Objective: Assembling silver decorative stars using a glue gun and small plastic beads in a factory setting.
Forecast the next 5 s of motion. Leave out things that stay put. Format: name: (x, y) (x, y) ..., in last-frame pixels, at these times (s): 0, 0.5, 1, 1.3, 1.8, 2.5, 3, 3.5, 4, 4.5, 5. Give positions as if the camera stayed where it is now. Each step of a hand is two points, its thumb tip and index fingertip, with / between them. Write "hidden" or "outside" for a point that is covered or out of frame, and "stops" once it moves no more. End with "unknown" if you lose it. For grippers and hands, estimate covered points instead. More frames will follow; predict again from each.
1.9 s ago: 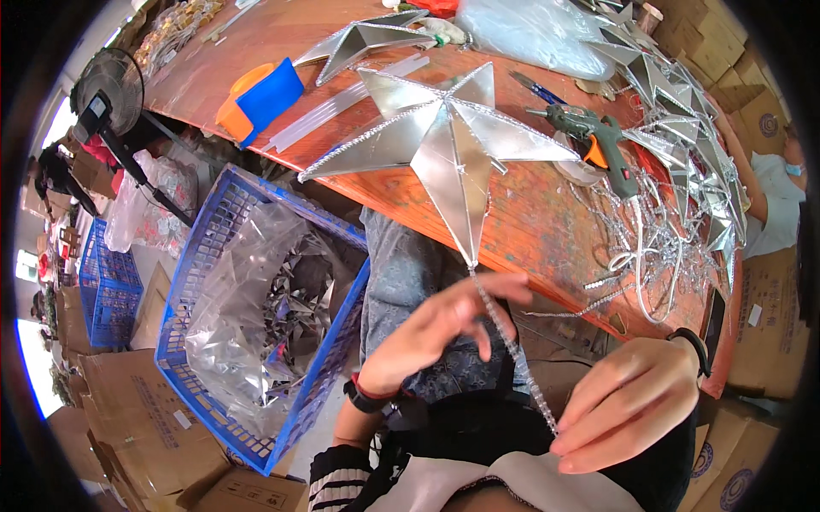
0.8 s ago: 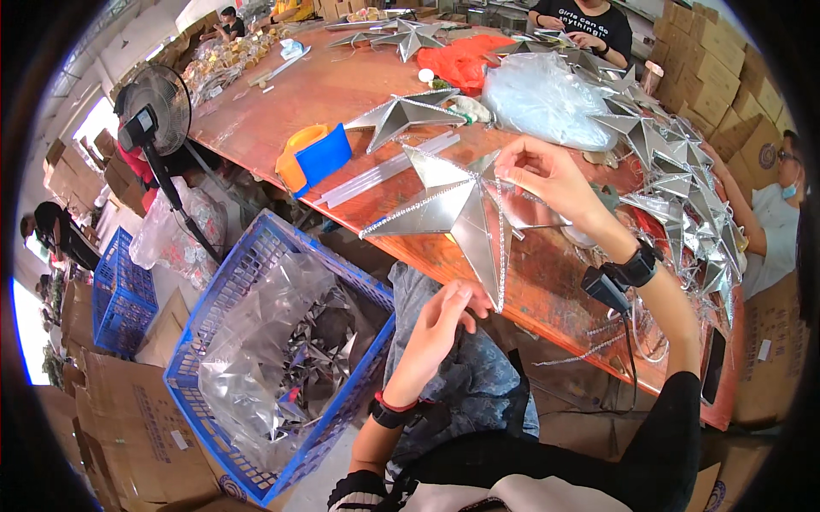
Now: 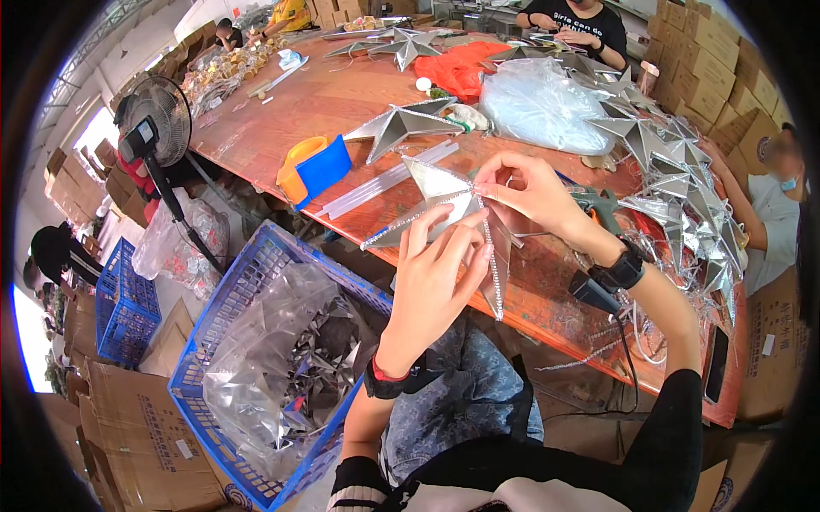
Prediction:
silver star: (466, 197) (468, 197) (468, 197) (466, 197) (466, 197) (467, 197) (473, 197) (475, 202) (468, 206) (433, 161) (434, 84)
silver bead strand: (491, 251) (492, 251) (494, 253) (493, 252) (495, 252) (494, 252) (494, 251) (488, 252) (478, 255) (440, 214) hidden
left hand: (484, 253)/(477, 243) (487, 252)/(478, 237) (487, 249)/(482, 225) (488, 250)/(482, 223) (487, 250)/(482, 222) (484, 250)/(481, 223) (485, 249)/(480, 233) (418, 235)/(416, 217) (388, 258)/(371, 221) (347, 217)/(335, 197) (383, 91)/(374, 88)
right hand: (485, 190)/(482, 185) (486, 185)/(483, 181) (492, 189)/(490, 187) (492, 189)/(489, 186) (494, 182)/(489, 180) (496, 179)/(486, 181) (495, 169)/(483, 178) (579, 178)/(578, 204) (610, 278)/(613, 270) (620, 273)/(627, 259) (634, 279)/(638, 267)

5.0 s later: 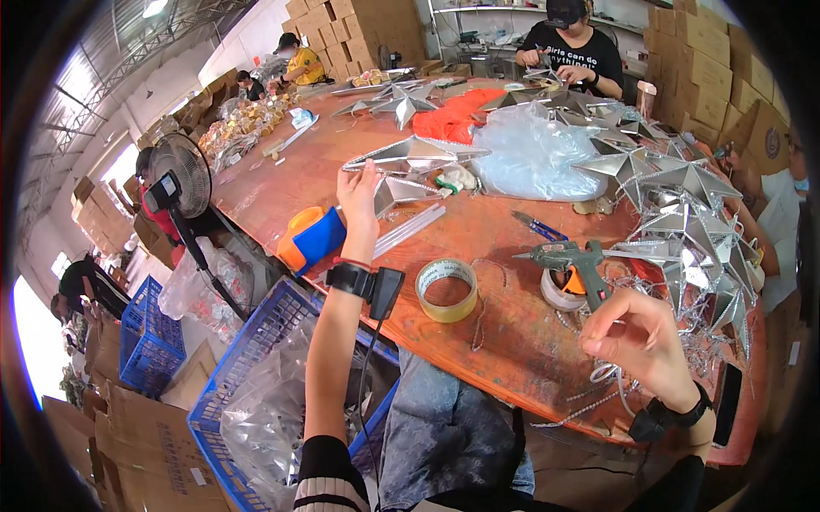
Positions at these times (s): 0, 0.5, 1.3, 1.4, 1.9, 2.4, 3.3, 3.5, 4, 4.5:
silver star: (413, 152) (430, 171) stops
silver star: hidden hidden hidden hidden hidden hidden (685, 171) (685, 153) (560, 152) (549, 107)
left hand: (368, 163)/(361, 160) (386, 183)/(371, 176) (524, 378)/(522, 348) (522, 372)/(520, 351) (455, 347)/(458, 341) (426, 338)/(432, 326) (408, 331)/(414, 321) (404, 328)/(409, 320) (375, 324)/(382, 308) (384, 319)/(398, 302)
right hand: (591, 348)/(595, 336) (581, 353)/(586, 301) (558, 355)/(554, 334) (552, 361)/(546, 338) (589, 498)/(571, 506) (708, 179)/(703, 174) (694, 188)/(707, 169) (705, 174)/(717, 151) (639, 206)/(604, 213) (608, 205)/(607, 158)

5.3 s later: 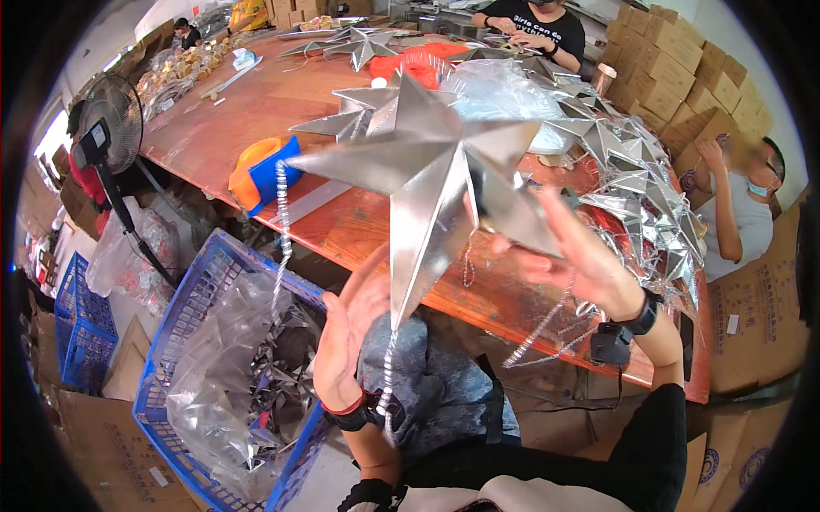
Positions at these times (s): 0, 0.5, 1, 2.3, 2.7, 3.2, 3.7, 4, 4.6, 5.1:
silver star: (451, 160) (441, 200) (440, 200) (452, 207) (452, 207) (452, 204) (453, 201) stops
green and orange glue gun: (555, 203) (555, 203) (554, 204) (547, 313) (546, 310) (561, 262) (548, 250) (547, 219) (537, 179) (572, 177)
silver bead strand: (388, 384) (404, 350) (429, 362) (445, 335) (445, 335) (446, 337) (448, 337) stops
silver bead strand: (538, 329) (527, 315) (525, 303) hidden hidden (520, 301) stops
left hand: (337, 287)/(384, 247) (403, 280)/(401, 242) (417, 288)/(405, 249) (446, 341)/(465, 347) (447, 344)/(463, 350) (442, 343)/(459, 357) (444, 343)/(457, 355) (444, 344)/(457, 356) (449, 351)/(455, 356) (442, 346)/(452, 352)
right hand: (551, 180)/(499, 201) (531, 211)/(521, 215) (566, 224)/(581, 219) (554, 346)/(546, 317) (555, 340)/(547, 311) (561, 301)/(562, 253) (556, 275)/(550, 257) (556, 242)/(548, 246) (545, 207)/(544, 225) (580, 208)/(579, 208)

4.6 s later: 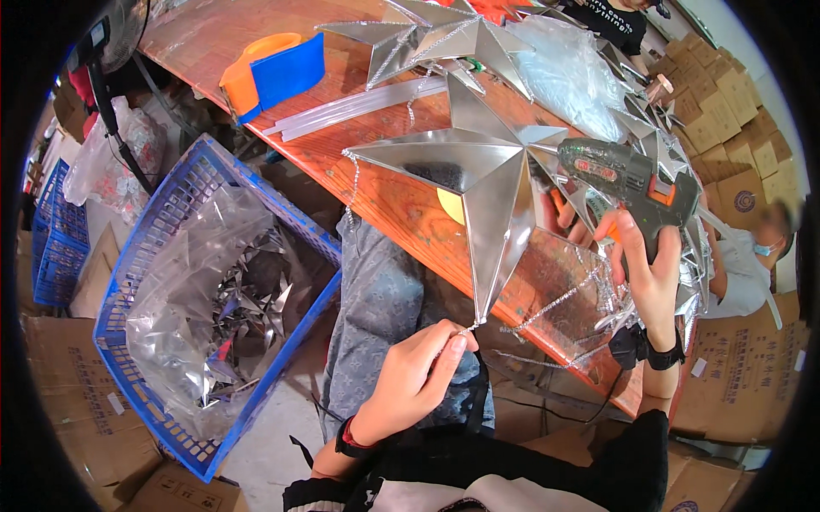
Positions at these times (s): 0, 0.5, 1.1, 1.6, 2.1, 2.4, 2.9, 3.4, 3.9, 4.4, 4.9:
silver star: (518, 161) (515, 164) (505, 164) (505, 164) (505, 164) (507, 165) (512, 170) (504, 167) (491, 168) (498, 167) (493, 155)
green and orange glue gun: (624, 178) (655, 190) (604, 198) (614, 203) stops
silver bead strand: (473, 328) (469, 327) (429, 343) (456, 362) (468, 400) (488, 407) (583, 403) (547, 245) (516, 242) (516, 243) (523, 247)
left hand: (461, 344)/(465, 348) (455, 337)/(462, 343) (413, 378)/(417, 387) (464, 389)/(487, 386) (463, 377)/(500, 376) (472, 267)/(517, 275) (499, 287)/(535, 279) (496, 285)/(532, 285) (487, 274)/(521, 277) (497, 261)/(513, 235) (524, 232)/(526, 206)
right hand: (621, 213)/(610, 230) (651, 227)/(644, 223) (638, 212)/(634, 216) (515, 436)/(491, 449) (522, 487)/(507, 489) (534, 499)/(514, 501) (617, 470)/(618, 472) (570, 152)/(565, 138) (527, 160)/(527, 153) (523, 164)/(522, 154) (523, 163)/(529, 148)

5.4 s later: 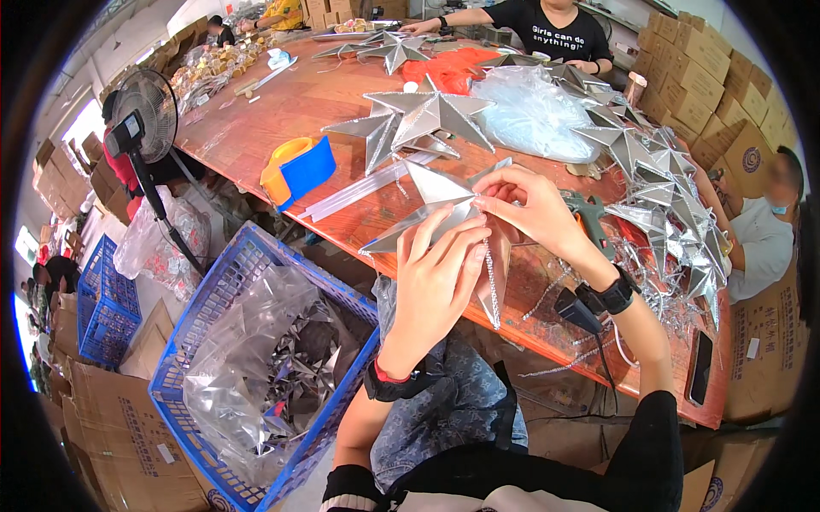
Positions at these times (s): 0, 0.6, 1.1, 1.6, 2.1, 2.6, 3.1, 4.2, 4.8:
silver star: (464, 204) (474, 206) (475, 211) (456, 203) (445, 199) (430, 188) (452, 200) (461, 205) (461, 206)
green and orange glue gun: (587, 211) (587, 211) (587, 211) (587, 211) (587, 211) (587, 211) (578, 210) (565, 302) (567, 298)
silver bead strand: (491, 265) (488, 258) (488, 258) (437, 242) (410, 230) (383, 209) (393, 201) (399, 205) (398, 206)
silver bead strand: (545, 293) (545, 293) (545, 293) (554, 292) (524, 308) (506, 307) (441, 340) (465, 334) (468, 332)
left hand: (480, 251)/(481, 234) (457, 267)/(464, 243) (468, 316)/(437, 278) (452, 273)/(416, 245) (410, 262)/(385, 231) (378, 242)/(367, 216) (378, 229)/(376, 213) (470, 345)/(478, 326) (474, 348)/(481, 324)
right hand: (482, 204)/(480, 194) (508, 167)/(500, 170) (566, 305)/(568, 302) (586, 257)/(590, 306) (583, 260)/(560, 305) (620, 223)/(616, 241) (587, 231)/(591, 229) (567, 341)/(573, 307) (571, 334)/(575, 297)

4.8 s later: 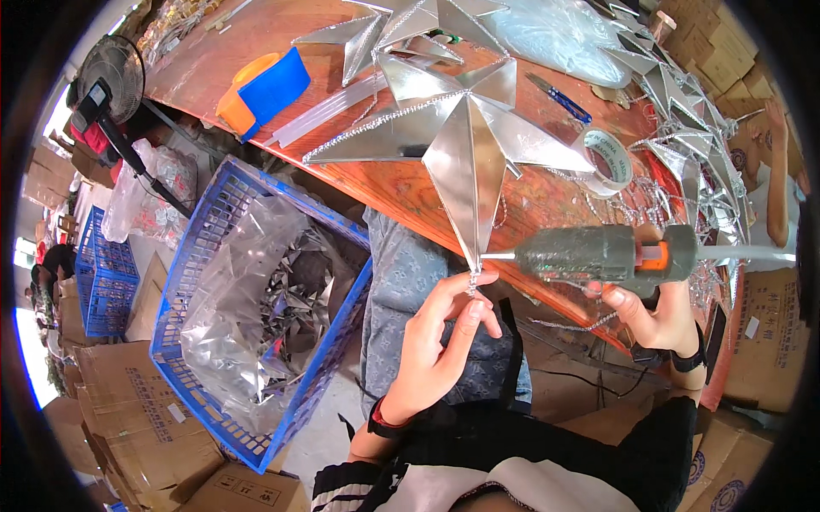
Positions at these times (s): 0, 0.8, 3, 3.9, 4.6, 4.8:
green and orange glue gun: (602, 255) (599, 176) (644, 133) (616, 148) (599, 166) (599, 166)
silver bead strand: (473, 284) (481, 293) (470, 287) (475, 282) (487, 270) (490, 274)
right hand: (601, 301)/(611, 253) (607, 214)/(600, 215) (654, 170)/(645, 170) (657, 165)/(651, 173) (509, 304)/(448, 284) (496, 309)/(445, 281)

